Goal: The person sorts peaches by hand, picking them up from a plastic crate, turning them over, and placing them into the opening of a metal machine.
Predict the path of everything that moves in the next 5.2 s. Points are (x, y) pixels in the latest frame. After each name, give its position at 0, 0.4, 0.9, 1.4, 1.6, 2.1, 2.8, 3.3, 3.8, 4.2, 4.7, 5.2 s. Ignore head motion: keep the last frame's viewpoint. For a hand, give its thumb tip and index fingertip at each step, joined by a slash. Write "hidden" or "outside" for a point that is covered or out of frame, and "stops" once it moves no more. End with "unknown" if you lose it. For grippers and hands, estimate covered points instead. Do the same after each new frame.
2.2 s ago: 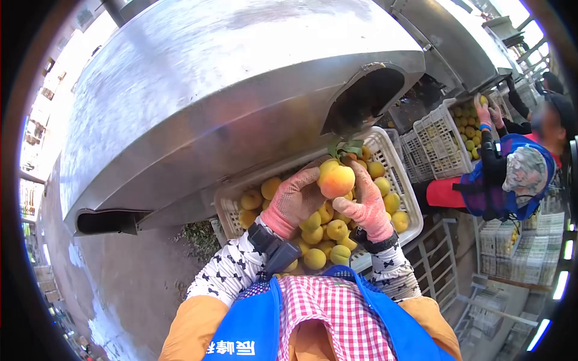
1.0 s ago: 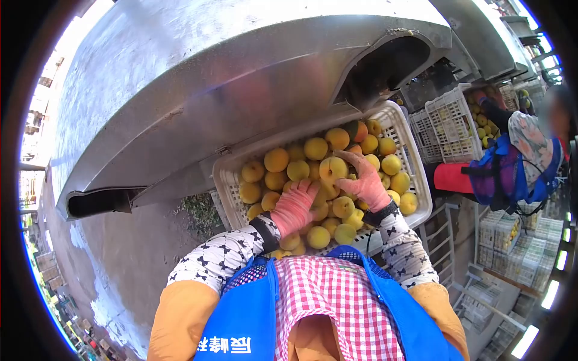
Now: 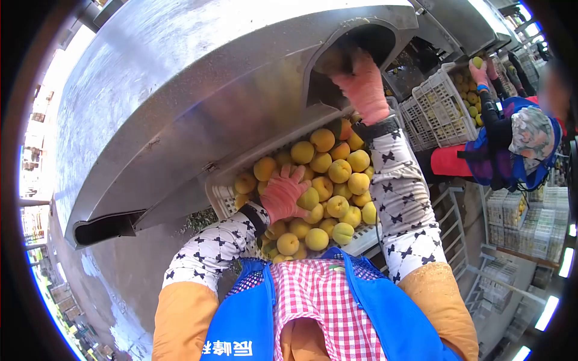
yellow peach: (340, 151) (341, 152) (343, 99) (330, 50) hidden hidden hidden hidden hidden hidden hidden hidden
yellow peach: hidden hidden (315, 153) (311, 154) (318, 147) (341, 111) hidden hidden hidden hidden hidden hidden
yellow peach: hidden hidden (294, 134) (282, 140) (280, 137) (296, 127) (293, 132) hidden hidden hidden hidden hidden
peach with leaf: hidden hidden hidden hidden hidden hidden hidden hidden (341, 129) (356, 127) (331, 65) hidden
left hand: (306, 215)/(306, 181) (300, 213)/(301, 184) (271, 133)/(303, 126) (255, 140)/(293, 129) (252, 139)/(288, 125) (275, 132)/(303, 115) (268, 130)/(302, 122) (295, 195)/(284, 169) (291, 189)/(280, 166) (291, 210)/(293, 190) (284, 201)/(277, 179) (243, 160)/(278, 159)
right hand: (327, 79)/(339, 57) (335, 182)/(342, 156) (333, 114)/(360, 81) (326, 80)/(361, 51) (315, 160)/(328, 123) (332, 130)/(348, 91) (318, 116)/(340, 63) (315, 86)/(329, 65) (321, 154)/(324, 130) (363, 135)/(365, 111) (317, 73)/(332, 54) (316, 172)/(307, 135)

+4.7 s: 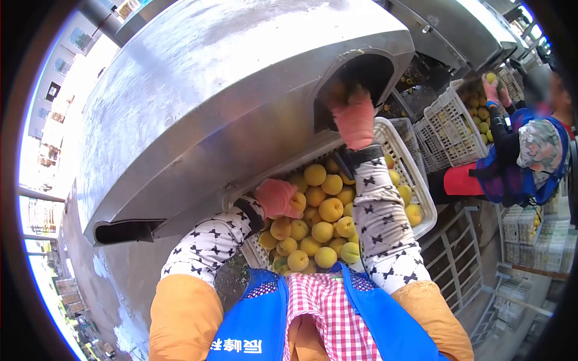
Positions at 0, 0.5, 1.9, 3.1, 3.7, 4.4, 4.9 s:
yellow-orange peach: hidden (281, 218) (308, 182) (336, 84) hidden hidden hidden
yellow peach: hidden hidden hidden hidden (343, 174) (343, 121) hidden
left hand: (295, 220)/(290, 200) (257, 181)/(289, 181) (314, 179)/(305, 160) (288, 231)/(278, 203) (293, 215)/(282, 194) (286, 161)/(308, 161) (281, 147)/(319, 156)
right hand: (325, 100)/(338, 82) (321, 193)/(316, 159) (324, 110)/(345, 88) (333, 107)/(352, 81) (354, 181)/(338, 160) (340, 132)/(357, 98) (319, 183)/(318, 134)

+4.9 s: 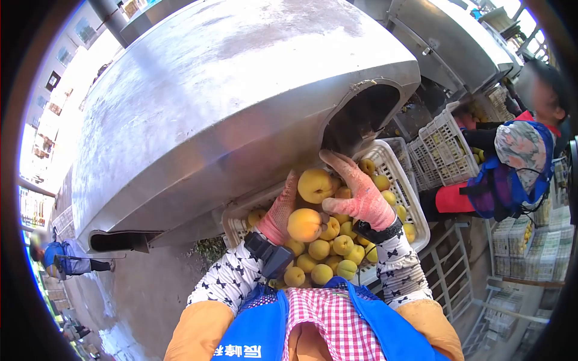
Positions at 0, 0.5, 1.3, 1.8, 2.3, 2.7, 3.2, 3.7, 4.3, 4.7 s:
yellow peach: (315, 185) (347, 160) hidden hidden hidden hidden hidden hidden hidden hidden
yellow-orange peach: (304, 225) (316, 218) (320, 190) (348, 142) hidden hidden hidden hidden hidden hidden
yellow peach: hidden hidden hidden hidden (348, 228) (355, 215) (347, 192) (341, 118) hidden hidden
large yellow-red peach: hidden hidden hidden hidden hidden hidden (310, 190) (325, 186) (336, 119) hidden
orange-red peach: hidden hidden hidden hidden hidden hidden (319, 222) (319, 213) (319, 199) (336, 183)
left hand: (287, 168)/(323, 178) (315, 167)/(339, 186) (314, 196)/(314, 176) (317, 192)/(316, 178) (324, 239)/(323, 218) (328, 244)/(322, 221) (276, 184)/(326, 181) (321, 194)/(330, 179) (304, 186)/(319, 180) (319, 175)/(333, 163)
right hand: (324, 205)/(325, 158) (339, 177)/(349, 137) (312, 205)/(326, 170) (338, 151)/(359, 126) (345, 243)/(350, 227) (353, 232)/(352, 196) (356, 211)/(359, 173) (334, 136)/(347, 104) (329, 136)/(354, 105) (331, 201)/(343, 159)

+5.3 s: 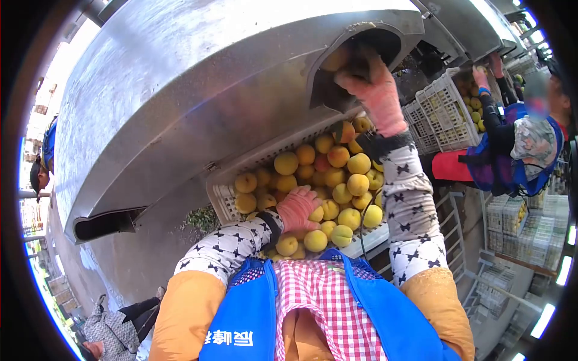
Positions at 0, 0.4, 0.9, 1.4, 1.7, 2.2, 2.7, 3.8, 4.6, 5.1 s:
yellow peach: (358, 184) (355, 181) (349, 98) (335, 61) hidden hidden hidden hidden hidden hidden
yellow peach: hidden hidden hidden hidden hidden hidden (331, 156) (324, 145) (343, 91) hidden
large yellow peach: hidden hidden (288, 163) (291, 171) (305, 180) (303, 189) (290, 156) (286, 141) (299, 133) (313, 129)
pale yellow peach: hidden hidden hidden hidden hidden hidden (289, 195) (293, 182) (304, 175) (306, 171)
left hand: (319, 227)/(319, 197) (328, 222)/(325, 207) (286, 159)/(287, 167) (292, 171)/(295, 170) (311, 182)/(301, 171) (305, 190)/(303, 187) (262, 150)/(301, 149) (241, 141)/(306, 138) (257, 132)/(311, 135) (282, 118)/(323, 126)
right hand: (338, 78)/(356, 51) (352, 197)/(364, 174) (348, 114)/(362, 76) (340, 71)/(351, 51) (332, 159)/(334, 150) (339, 165)/(333, 155) (343, 153)/(339, 128) (330, 156)/(330, 121) (336, 98)/(354, 75) (312, 150)/(328, 97)

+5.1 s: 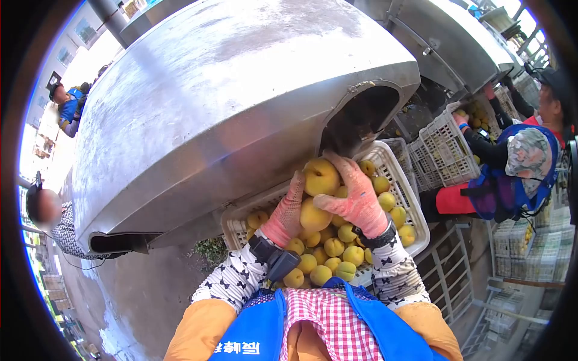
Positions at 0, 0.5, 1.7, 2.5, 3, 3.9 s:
large yellow peach: (321, 177) (345, 102) hidden hidden hidden hidden
pale yellow peach: (314, 214) (315, 195) hidden hidden hidden hidden
yellow peach: hidden hidden (358, 208) (346, 143) hidden hidden
yellow peach: hidden hidden hidden hidden (334, 206) (341, 143)
left hand: (294, 168)/(330, 173) (318, 198)/(312, 175) (317, 236)/(308, 217) (316, 250)/(311, 227) (319, 251)/(303, 242) (298, 253)/(305, 236)
right hand: (320, 196)/(334, 148) (333, 175)/(351, 137) (338, 124)/(344, 104) (333, 156)/(362, 119) (327, 215)/(328, 198) (334, 154)/(354, 118)

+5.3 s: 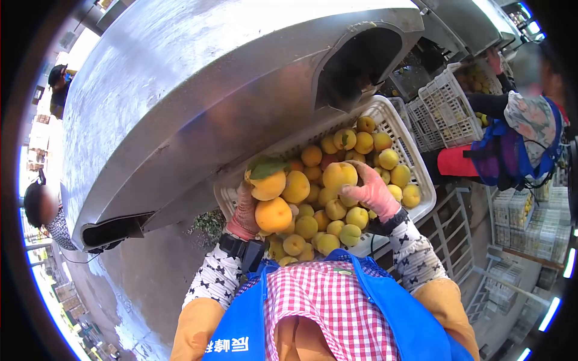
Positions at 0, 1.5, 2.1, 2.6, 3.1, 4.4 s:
yellow peach: (294, 186) (337, 150) (333, 72) hidden hidden hidden
peach with leaf: (266, 181) (293, 139) (301, 141) (343, 97) hidden hidden
orange peach: (273, 215) (303, 183) (306, 182) (316, 173) (312, 162) hidden
left hand: (236, 184)/(283, 171) (247, 140)/(304, 129) (272, 141)/(314, 141) (297, 124)/(331, 148) (304, 155)/(311, 144) (326, 177)/(320, 160)
right hand: (341, 192)/(339, 162) (338, 172)/(341, 123) (328, 80)/(349, 51) (339, 111)/(355, 80) (337, 140)/(352, 87) (346, 164)/(356, 126)

